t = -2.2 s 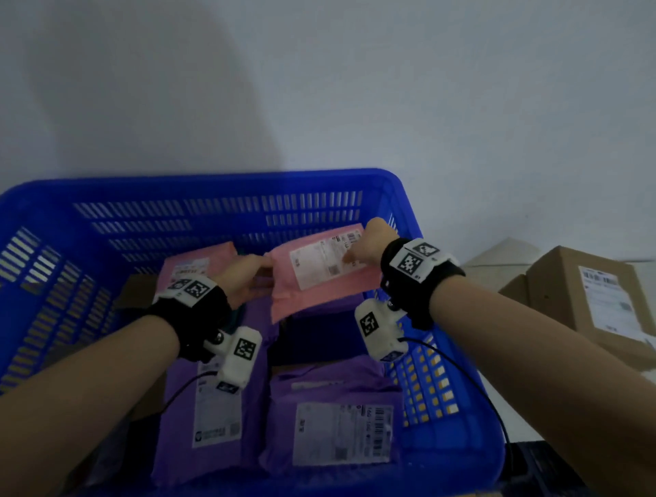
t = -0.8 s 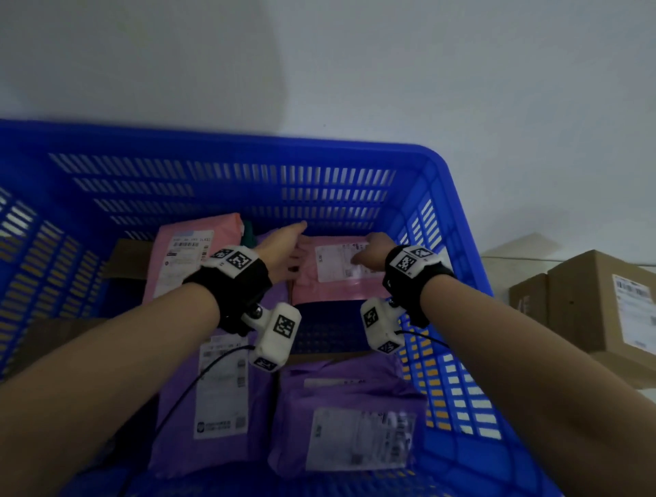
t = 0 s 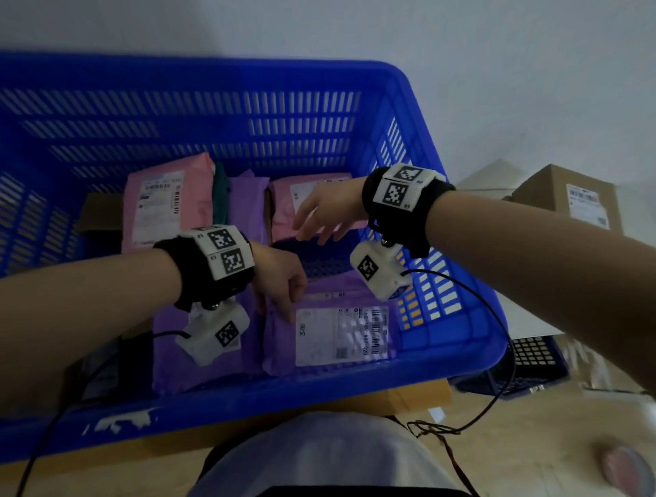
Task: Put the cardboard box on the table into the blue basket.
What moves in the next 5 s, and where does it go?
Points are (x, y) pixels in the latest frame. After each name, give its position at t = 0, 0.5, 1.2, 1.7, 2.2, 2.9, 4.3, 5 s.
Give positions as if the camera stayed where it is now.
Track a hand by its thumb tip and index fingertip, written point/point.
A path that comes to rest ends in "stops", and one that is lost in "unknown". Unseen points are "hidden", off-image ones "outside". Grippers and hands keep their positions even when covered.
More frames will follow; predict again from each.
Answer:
small purple mailer bag: (332, 330) (305, 231) (326, 244) (326, 254) (325, 260) (308, 261) stops
larger pink mailer bag: (168, 205) (168, 205) (168, 205) (168, 205) (168, 205) (168, 205) (155, 164) (287, 160)
left hand: (295, 321)/(291, 306) (264, 217)/(255, 212) (295, 233)/(290, 228) (296, 254)/(304, 252) (304, 260)/(303, 260) (230, 174)/(237, 180) (179, 182)/(181, 169) (269, 172)/(272, 179)
right hand: (299, 234)/(295, 232) (313, 179)/(333, 182) (338, 231)/(361, 217) (333, 242)/(355, 234) (329, 260)/(348, 249) (265, 169)/(281, 172) (233, 178)/(240, 148) (349, 185)/(356, 173)

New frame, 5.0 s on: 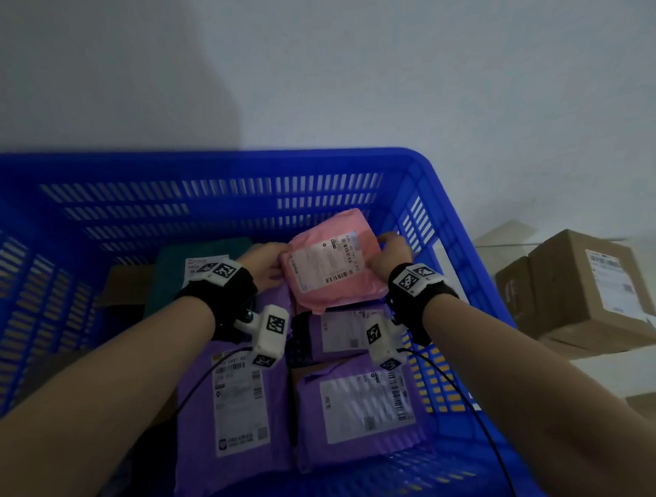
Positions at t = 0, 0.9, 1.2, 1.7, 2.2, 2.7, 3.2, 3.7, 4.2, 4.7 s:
larger pink mailer bag: (332, 260) (281, 280) (281, 280) (281, 280) (281, 280) (281, 280) (281, 280) hidden hidden hidden
teal mailer bag: (195, 268) (197, 292) (197, 290) (226, 275) (322, 255) (347, 262) (334, 267) stops
wide purple mailer bag: (275, 297) (275, 297) (275, 297) (275, 297) (275, 297) (275, 297) (275, 297) (230, 292) (215, 251) (250, 225)
left hand: (296, 247)/(298, 251) (164, 305)/(160, 303) (156, 309)/(153, 288) (184, 272)/(187, 249) (270, 261)/(273, 261) (308, 271)/(310, 269) (193, 255)/(199, 248) (178, 304)/(171, 302) (146, 237)/(155, 256) (146, 207)/(193, 236)
right hand: (374, 256)/(379, 242) (228, 283)/(242, 253) (236, 279)/(253, 248) (266, 245)/(266, 224) (355, 248)/(359, 235) (365, 272)/(401, 233) (294, 262)/(311, 231) (264, 295)/(270, 277) (276, 263)/(269, 262) (318, 232)/(313, 219)

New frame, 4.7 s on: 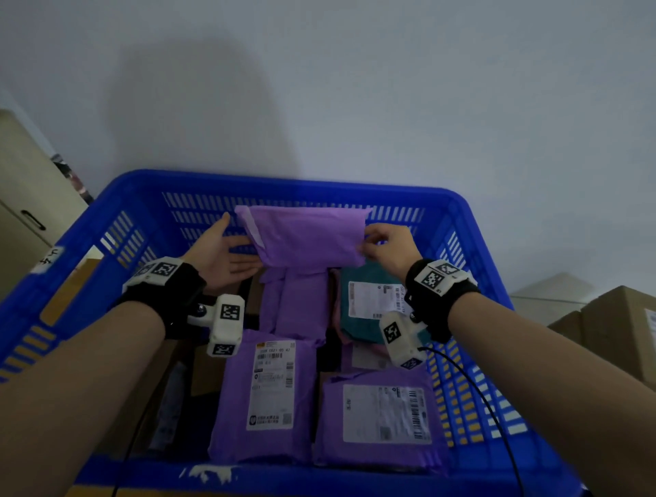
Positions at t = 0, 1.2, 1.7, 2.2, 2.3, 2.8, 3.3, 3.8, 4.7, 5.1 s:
wide purple mailer bag: (305, 236) (381, 321) (373, 321) stops
plump purple mailer bag: (295, 302) (295, 302) (295, 302) (282, 286) (280, 286) (279, 283) (279, 258) (303, 250) (308, 268) (313, 275)
left hand: (234, 212)/(261, 239) (341, 311)/(344, 291) (325, 296)/(331, 290) (265, 293)/(271, 291) (266, 298)/(272, 298) (268, 298)/(268, 295) (273, 262)/(275, 259) (287, 264)/(288, 253) (261, 258)/(265, 257) (279, 267)/(284, 258)
right hand: (360, 249)/(357, 238) (393, 326)/(419, 294) (393, 308)/(405, 300) (305, 295)/(322, 279) (305, 296)/(321, 280) (307, 293)/(317, 277) (321, 240)/(316, 248) (330, 216)/(332, 232) (346, 248)/(340, 244) (359, 272)/(370, 266)

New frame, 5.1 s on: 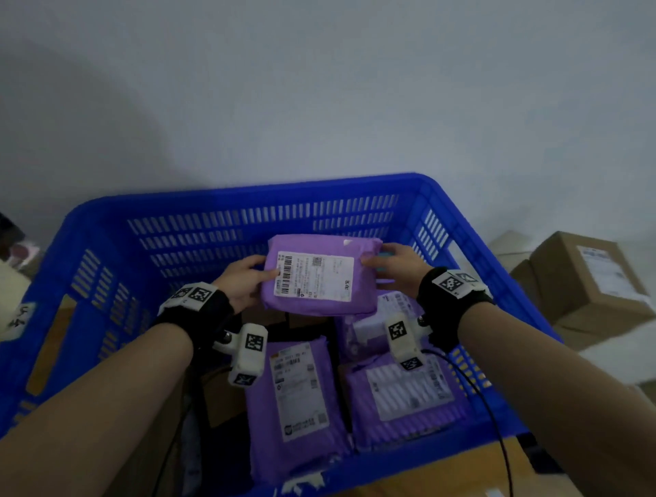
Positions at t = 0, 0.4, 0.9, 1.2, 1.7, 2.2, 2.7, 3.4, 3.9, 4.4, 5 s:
plump purple mailer bag: (321, 275) (362, 276) (367, 269) (368, 269) (376, 270) stops
small cardboard box: (309, 305) (309, 305) (309, 305) (309, 305) (309, 305) (302, 295) (305, 300) (298, 271) (288, 266) (285, 260) (289, 275)
left hand: (280, 274)/(281, 264) (324, 284)/(319, 270) (342, 282)/(332, 268) (330, 280)/(327, 270) (258, 286)/(261, 280) (285, 311)/(290, 305) (286, 310)/(293, 311) (265, 279)/(273, 261) (275, 271)/(260, 262) (256, 260)/(265, 264) (267, 290)/(266, 273)
right hand: (359, 263)/(364, 255) (384, 276)/(408, 257) (373, 275)/(392, 239) (376, 274)/(388, 247) (305, 268)/(313, 249) (304, 304)/(313, 299) (299, 302)/(308, 301) (299, 272)/(304, 264) (284, 271)/(297, 264) (302, 262)/(305, 244) (298, 285)/(297, 272)

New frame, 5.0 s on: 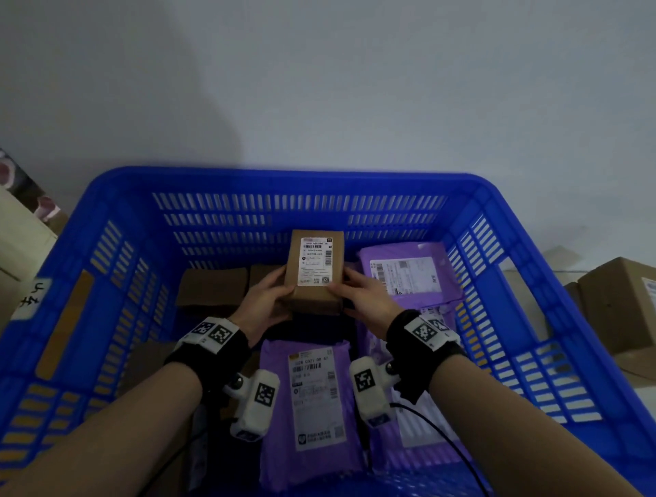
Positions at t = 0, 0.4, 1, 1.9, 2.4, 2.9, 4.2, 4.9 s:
small cardboard box: (315, 268) (318, 285) (327, 285) stops
small cardboard box: (264, 279) (264, 279) (264, 279) (271, 291) (272, 292) (271, 278) (267, 229) (272, 254)
left hand: (294, 287)/(294, 267) (302, 315)/(296, 294) (303, 308)/(305, 300) (244, 299)/(247, 299) (255, 288)/(254, 286) (242, 276)/(254, 259) (255, 250)/(231, 219) (238, 272)/(235, 249)
right hand: (328, 286)/(327, 271) (331, 304)/(333, 287) (329, 302)/(338, 276) (288, 303)/(295, 289) (288, 296)/(293, 283) (278, 286)/(292, 270) (290, 245)/(286, 244) (282, 279)/(282, 269)

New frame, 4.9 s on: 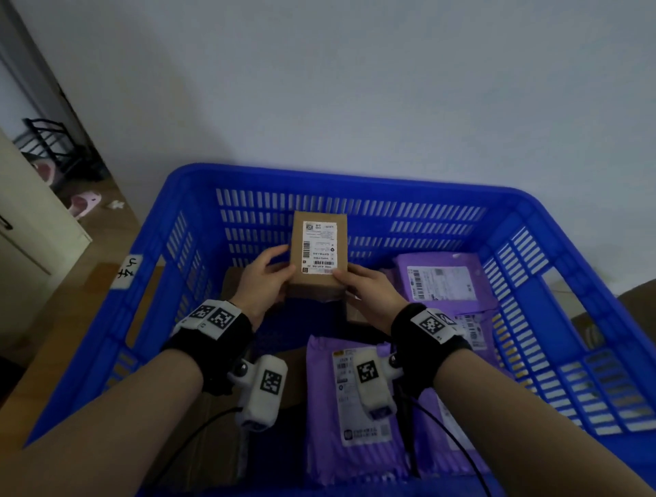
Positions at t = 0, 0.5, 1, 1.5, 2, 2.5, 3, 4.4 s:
small cardboard box: (319, 254) (317, 290) (320, 297) stops
taped oblong cardboard box: (236, 281) (236, 281) (236, 281) (258, 286) (256, 286) (265, 261) (272, 260) (264, 282)
left hand: (294, 265)/(291, 245) (305, 298)/(295, 283) (311, 314)/(299, 292) (242, 286)/(239, 271) (233, 295)/(235, 299) (240, 259)/(234, 260) (234, 237)/(243, 238) (236, 280)/(239, 282)
right hand: (335, 275)/(331, 267) (330, 299)/(330, 293) (338, 298)/(339, 294) (298, 286)/(307, 274) (268, 297)/(276, 297) (286, 271)/(292, 265) (317, 294)/(307, 257) (285, 290)/(290, 288)

